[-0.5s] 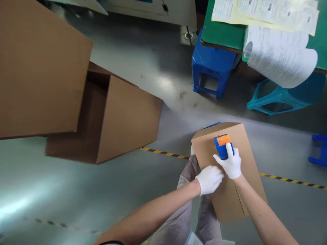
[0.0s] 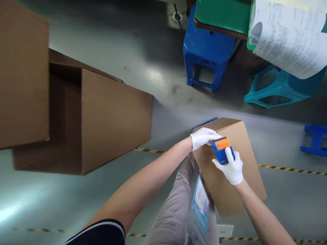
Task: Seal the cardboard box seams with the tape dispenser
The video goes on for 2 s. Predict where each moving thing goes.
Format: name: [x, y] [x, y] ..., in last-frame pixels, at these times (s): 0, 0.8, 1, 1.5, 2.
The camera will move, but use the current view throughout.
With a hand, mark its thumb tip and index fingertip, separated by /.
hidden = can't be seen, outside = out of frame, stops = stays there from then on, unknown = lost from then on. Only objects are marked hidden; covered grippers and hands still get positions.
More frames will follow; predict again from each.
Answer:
left hand: [224, 139]/[220, 140] [216, 124]/[214, 124] [215, 123]/[214, 123] [209, 125]/[208, 124] [234, 124]/[221, 126]

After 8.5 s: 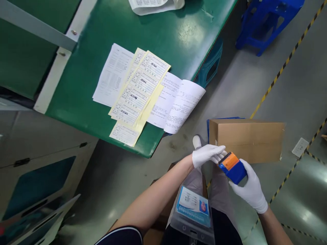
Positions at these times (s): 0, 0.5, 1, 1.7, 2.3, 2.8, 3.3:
blue and orange tape dispenser: [233, 168] [221, 150] [219, 144] [217, 174] [213, 170] [238, 137] [178, 34]
large brown cardboard box: [247, 141] [250, 138] [250, 139] [252, 143] [251, 144] [250, 144] [240, 143]
left hand: [225, 146]/[224, 158] [221, 124]/[218, 126] [222, 120]/[218, 118] [226, 128]/[221, 126] [226, 129]/[222, 125] [222, 126]/[221, 127] [226, 155]/[221, 145]
right hand: [232, 179]/[240, 160] [217, 157]/[229, 145] [215, 151]/[224, 141] [213, 180]/[222, 170] [213, 177]/[215, 168] [241, 147]/[235, 141] [191, 42]/[199, 43]

